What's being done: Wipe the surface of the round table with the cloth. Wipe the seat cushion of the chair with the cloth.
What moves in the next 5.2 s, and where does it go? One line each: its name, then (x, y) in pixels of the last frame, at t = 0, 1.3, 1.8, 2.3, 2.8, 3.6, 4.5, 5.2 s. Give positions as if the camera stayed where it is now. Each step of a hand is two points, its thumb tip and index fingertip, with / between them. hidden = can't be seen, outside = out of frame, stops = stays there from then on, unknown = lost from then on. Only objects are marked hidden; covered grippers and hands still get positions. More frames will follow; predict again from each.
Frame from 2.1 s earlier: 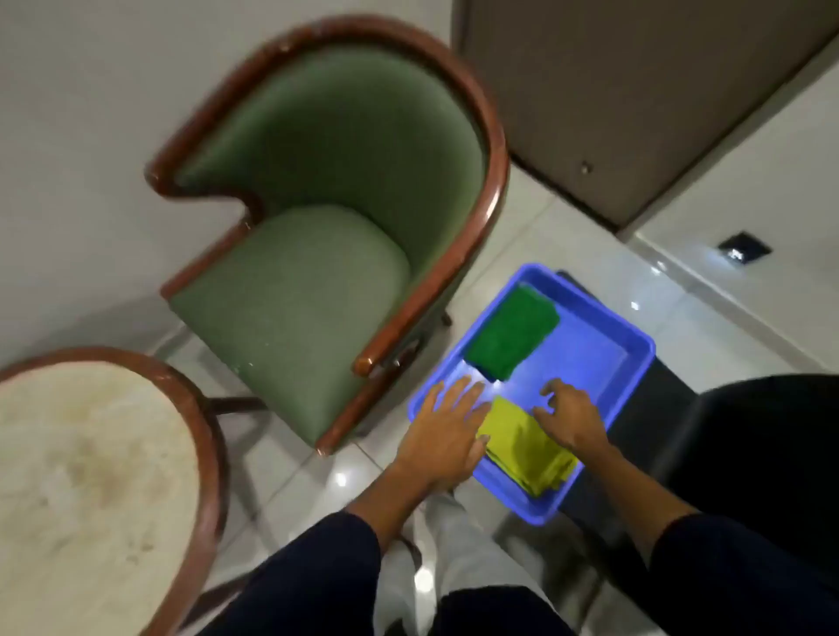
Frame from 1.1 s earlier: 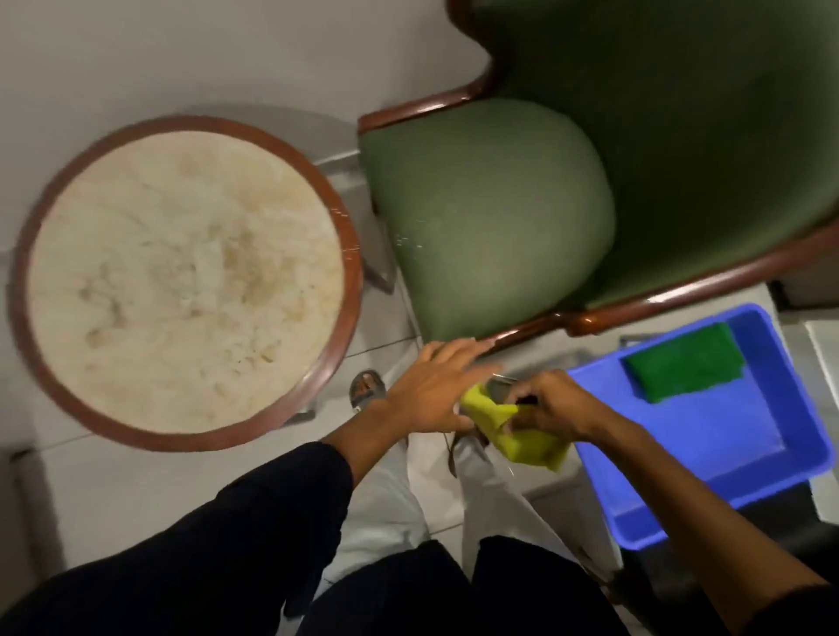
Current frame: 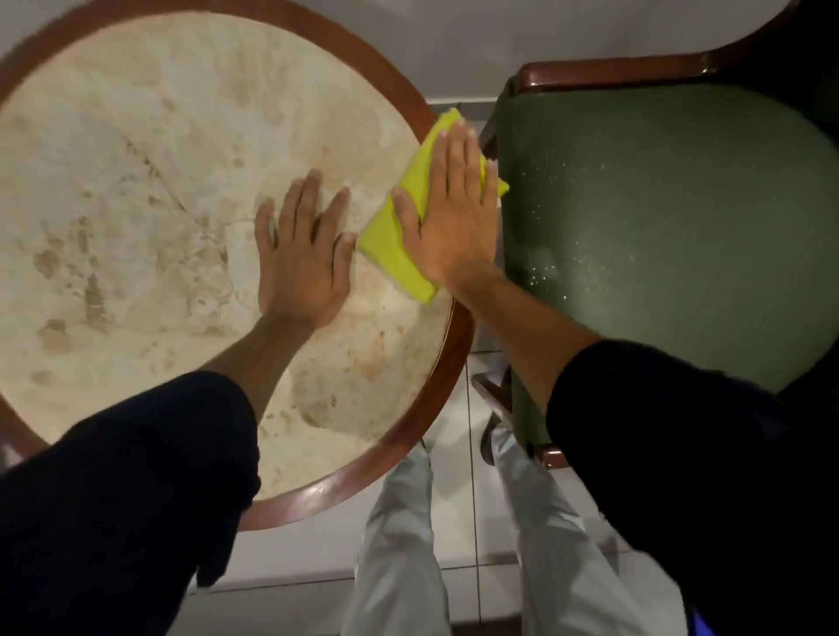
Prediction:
yellow cloth: (422, 210) (694, 312) (725, 260) (586, 156) (746, 266) (686, 379) outside (696, 376)
left hand: (345, 234)/(337, 190) (599, 326)/(584, 304) (574, 362)/(526, 323) (576, 360)/(526, 324) (569, 339)/(544, 291) (616, 223)/(617, 174) (619, 233)/(616, 176) (610, 359)/(600, 316)
right hand: (400, 189)/(447, 141) (633, 309)/(677, 287) (662, 254)/(721, 227) (544, 176)/(539, 127) (690, 275)/(709, 243) (620, 393)/(643, 357) (807, 259)/outside (648, 370)/(703, 363)

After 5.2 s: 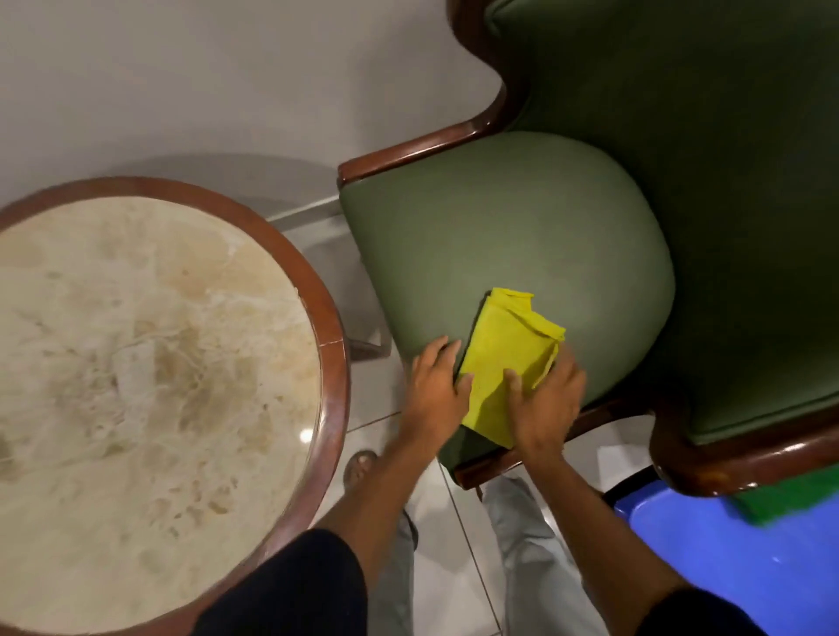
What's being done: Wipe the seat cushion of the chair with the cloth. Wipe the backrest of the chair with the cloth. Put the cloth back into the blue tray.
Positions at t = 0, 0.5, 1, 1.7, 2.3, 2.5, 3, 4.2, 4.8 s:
yellow cloth: (509, 363) (559, 329) (668, 273) outside outside outside outside outside outside
left hand: (469, 371)/(455, 337) (536, 324)/(512, 291) (615, 275)/(643, 260) outside outside outside outside outside outside
right hand: (511, 370)/(557, 350) (577, 334)/(593, 315) outside outside outside outside outside outside outside

